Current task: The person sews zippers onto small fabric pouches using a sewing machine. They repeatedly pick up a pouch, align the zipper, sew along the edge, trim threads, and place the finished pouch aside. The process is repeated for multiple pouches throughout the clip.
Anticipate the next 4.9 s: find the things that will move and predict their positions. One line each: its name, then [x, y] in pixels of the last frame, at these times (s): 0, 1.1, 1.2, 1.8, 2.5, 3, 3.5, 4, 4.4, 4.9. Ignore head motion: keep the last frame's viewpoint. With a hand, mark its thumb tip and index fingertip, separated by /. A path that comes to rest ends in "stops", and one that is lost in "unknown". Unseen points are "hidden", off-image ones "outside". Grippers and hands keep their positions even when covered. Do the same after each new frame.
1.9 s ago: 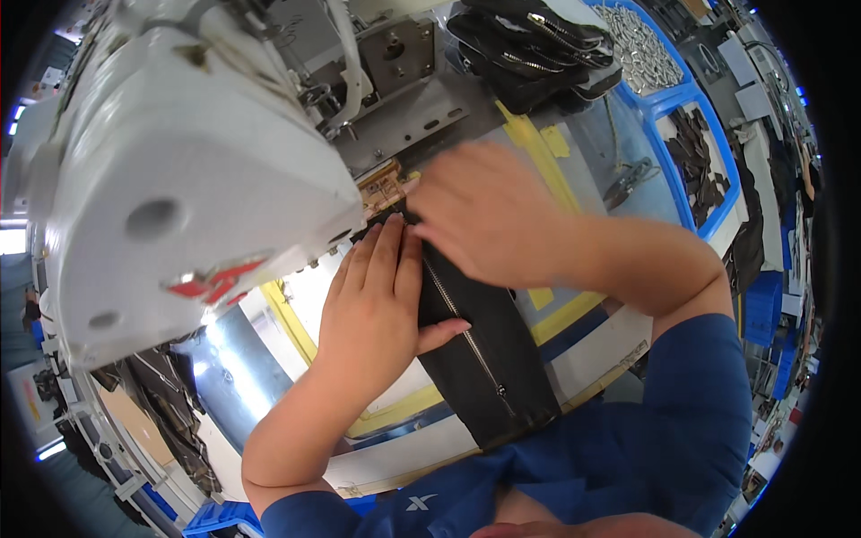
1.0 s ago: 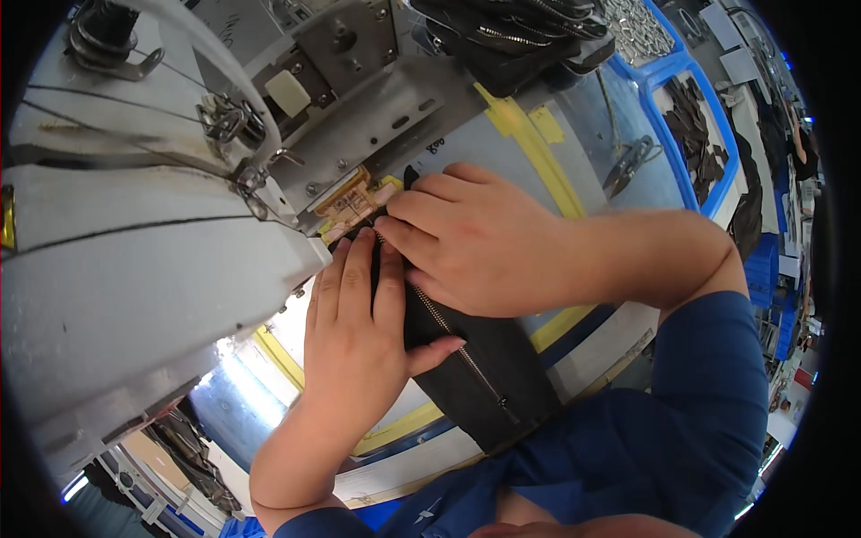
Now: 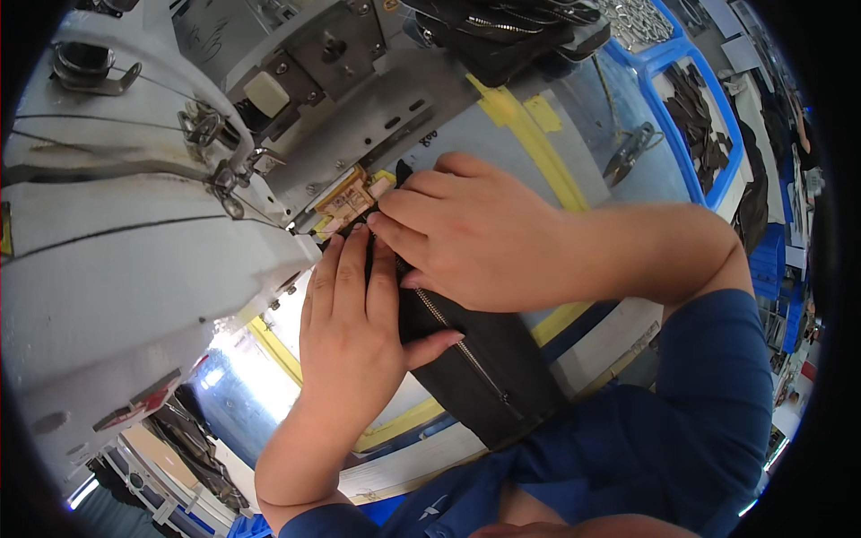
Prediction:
long black zippered fabric panel: [455, 336] [444, 336] [443, 332] [452, 326] [464, 333] [463, 335] [465, 341] [458, 326] [456, 327] [434, 338]
small dark leather tab: hidden hidden hidden [667, 95] [419, 181] [389, 234] [386, 243] [375, 237] [374, 236] [344, 246]
left hand: [443, 338]/[383, 242] [416, 327]/[328, 265] [421, 327]/[337, 267] [450, 313]/[417, 257] [462, 323]/[427, 270] [461, 329]/[426, 273] [462, 330]/[428, 273] [437, 305]/[385, 252] [434, 306]/[379, 251] [429, 304]/[357, 262]
right hand: [415, 278]/[395, 226] [409, 264]/[388, 207] [412, 255]/[393, 197] [665, 116]/[669, 100] [409, 211]/[416, 191] [415, 237]/[392, 217] [412, 243]/[394, 223] [415, 242]/[395, 230] [423, 255]/[416, 233] [394, 256]/[382, 238]

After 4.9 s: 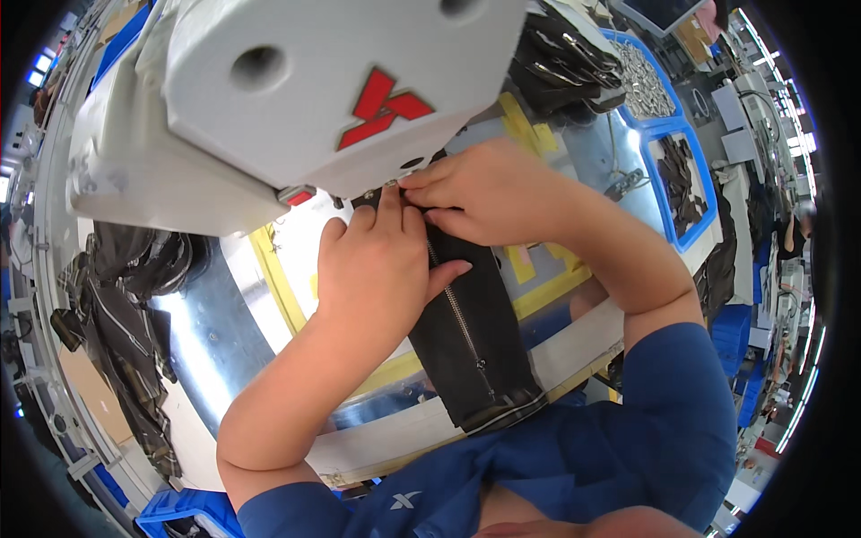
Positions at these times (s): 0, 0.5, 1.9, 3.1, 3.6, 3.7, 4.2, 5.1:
long black zippered fabric panel: [452, 299] [453, 299] [446, 303] [468, 285] stops
small dark leather tab: [404, 192] [403, 192] hidden [435, 190] stops
silver metal D-ring: hidden hidden hidden hidden [505, 184] [452, 203] [432, 200] hidden
left hand: [450, 270]/[400, 216] [453, 273]/[398, 210] [445, 276]/[391, 218] [446, 262]/[438, 225] [457, 267]/[444, 212] [459, 266]/[445, 209] [458, 275]/[436, 212] [449, 270]/[432, 201]
right hand: [438, 215]/[427, 202] [434, 212]/[424, 201] [434, 226]/[411, 204] [629, 94]/[628, 86] [529, 172]/[516, 163] [476, 197]/[461, 190] [455, 204]/[449, 193] [463, 205]/[442, 185]

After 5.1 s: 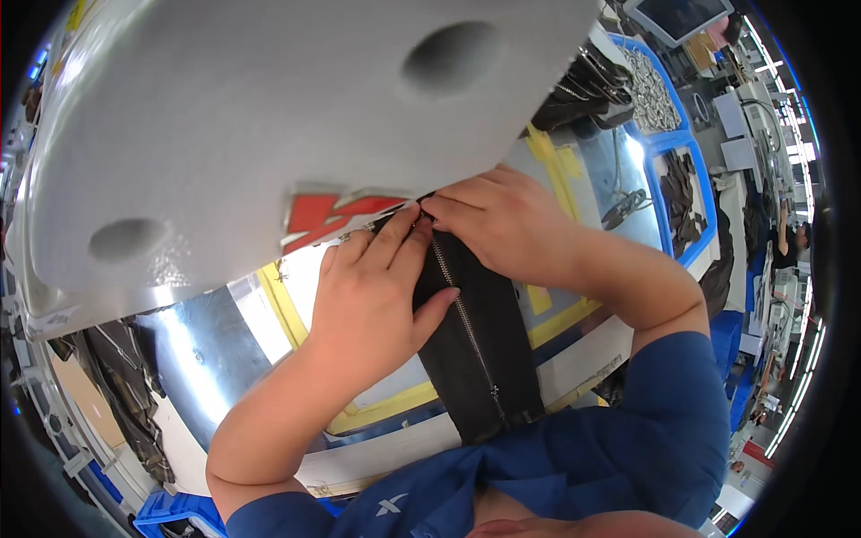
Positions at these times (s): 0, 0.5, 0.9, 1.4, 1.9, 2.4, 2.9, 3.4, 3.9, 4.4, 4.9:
long black zippered fabric panel: [464, 312] [458, 310] [437, 320] [442, 319] [436, 326] [435, 330] [433, 330] [433, 325] [430, 323] [436, 333] [428, 320]
left hand: [438, 296]/[423, 224] [435, 290]/[416, 226] [405, 273]/[377, 224] [410, 274]/[384, 224] [418, 281]/[384, 215] [434, 308]/[379, 221] [440, 340]/[377, 221] [435, 330]/[371, 213] unknown
right hand: [456, 227]/[434, 205] [445, 223]/[429, 205] [411, 216]/[403, 208] [421, 223]/[412, 213] [420, 242]/[401, 204] [417, 261]/[400, 208] [407, 285]/[397, 210] [405, 284]/[398, 207] [403, 289]/[397, 210] [400, 285]/[397, 208] [393, 285]/[394, 197]

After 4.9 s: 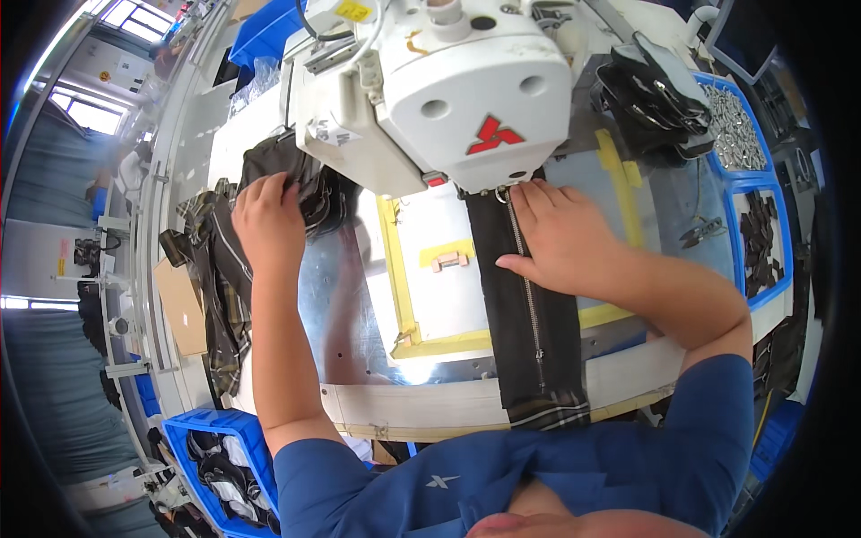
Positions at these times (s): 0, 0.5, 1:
long black zippered fabric panel: [527, 296] [549, 334] [549, 334]
small zippered pouch with gray lining: [280, 168] [486, 306] [526, 274]
left hand: [285, 189]/[273, 175] [417, 257]/[434, 233] [490, 235]/[487, 225]
right hand: [507, 258]/[521, 189] [517, 300]/[512, 241] [537, 236]/[534, 224]

